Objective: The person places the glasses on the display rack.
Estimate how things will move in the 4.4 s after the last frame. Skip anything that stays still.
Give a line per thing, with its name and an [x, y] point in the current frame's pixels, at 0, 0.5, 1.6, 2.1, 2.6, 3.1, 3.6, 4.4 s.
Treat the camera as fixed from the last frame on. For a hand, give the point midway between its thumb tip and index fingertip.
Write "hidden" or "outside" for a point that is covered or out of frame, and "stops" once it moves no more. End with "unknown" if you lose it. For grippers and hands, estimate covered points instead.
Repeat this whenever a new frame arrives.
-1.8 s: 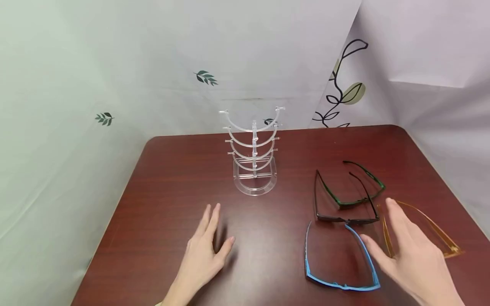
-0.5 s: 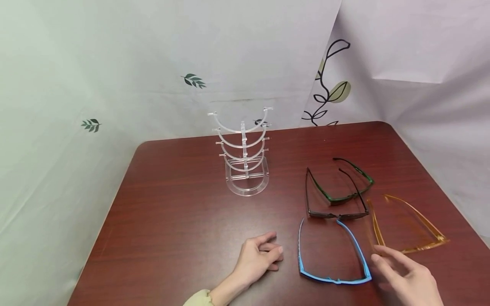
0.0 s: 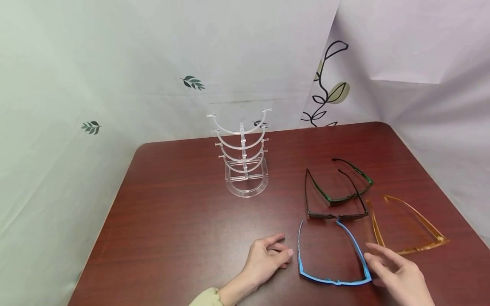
blue-framed sunglasses: [335, 283] [335, 283] [336, 283] [336, 284] [335, 292] [331, 291] [323, 285] [308, 275]
left hand: [286, 247] [289, 249] [298, 254] [300, 256] [297, 259] [293, 257] [284, 252] [267, 245]
right hand: [366, 251] [363, 252] [360, 253] [362, 256] [364, 262] [359, 258] [351, 249] [333, 237]

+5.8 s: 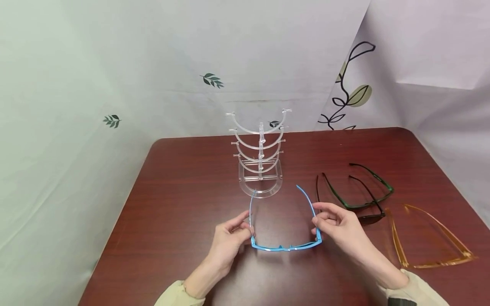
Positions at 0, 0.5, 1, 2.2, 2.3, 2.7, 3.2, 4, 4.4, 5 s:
blue-framed sunglasses: [286, 249] [281, 238] [276, 227] [269, 206] [268, 204] [266, 198] [265, 192] [262, 181] [261, 179] [261, 177]
left hand: [249, 223] [244, 215] [240, 206] [234, 189] [235, 188] [234, 181] [234, 174] [232, 167] [231, 165] [232, 163]
right hand: [311, 216] [306, 205] [300, 196] [289, 180] [289, 179] [286, 174] [285, 168] [283, 161] [280, 158] [279, 156]

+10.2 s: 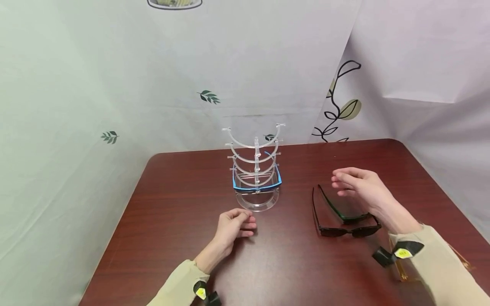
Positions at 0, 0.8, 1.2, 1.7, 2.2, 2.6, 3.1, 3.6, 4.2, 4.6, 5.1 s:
left hand: [248, 217] [274, 214] [288, 216] [298, 214] [304, 214] [310, 216] [315, 218] [318, 220] [320, 223] [319, 221] [317, 219]
right hand: [334, 175] [375, 196] [379, 205] [379, 210] [377, 211] [378, 216] stops

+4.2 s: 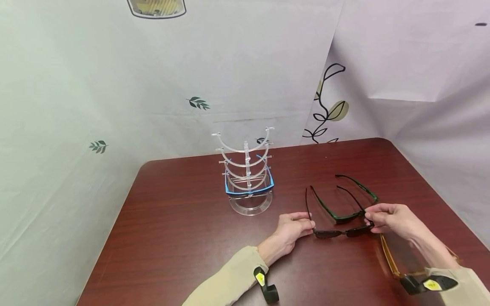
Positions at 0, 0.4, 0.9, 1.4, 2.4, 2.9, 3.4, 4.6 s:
dark brown sunglasses: [343, 232] [342, 230] [340, 230] [336, 231] [321, 232] [315, 235] [307, 239] [285, 240]
left hand: [312, 223] [312, 221] [309, 220] [303, 219] [286, 218] [278, 218] [269, 221] [245, 225]
right hand: [366, 219] [365, 215] [365, 215] [363, 213] [349, 212] [343, 213] [336, 216] [310, 215]

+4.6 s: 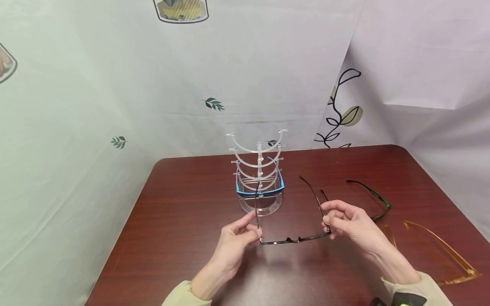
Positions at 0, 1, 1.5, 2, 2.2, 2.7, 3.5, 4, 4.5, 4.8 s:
dark brown sunglasses: [295, 241] [279, 227] [275, 219] [270, 212] [269, 210] [267, 203] [264, 195] [262, 191] [261, 189] [260, 187]
left hand: [256, 224] [242, 212] [239, 204] [235, 198] [234, 196] [233, 190] [230, 181] [229, 177] stops
right hand: [321, 217] [304, 206] [299, 199] [294, 191] [292, 189] [290, 183] [287, 176] [285, 172] [284, 170] [282, 168]

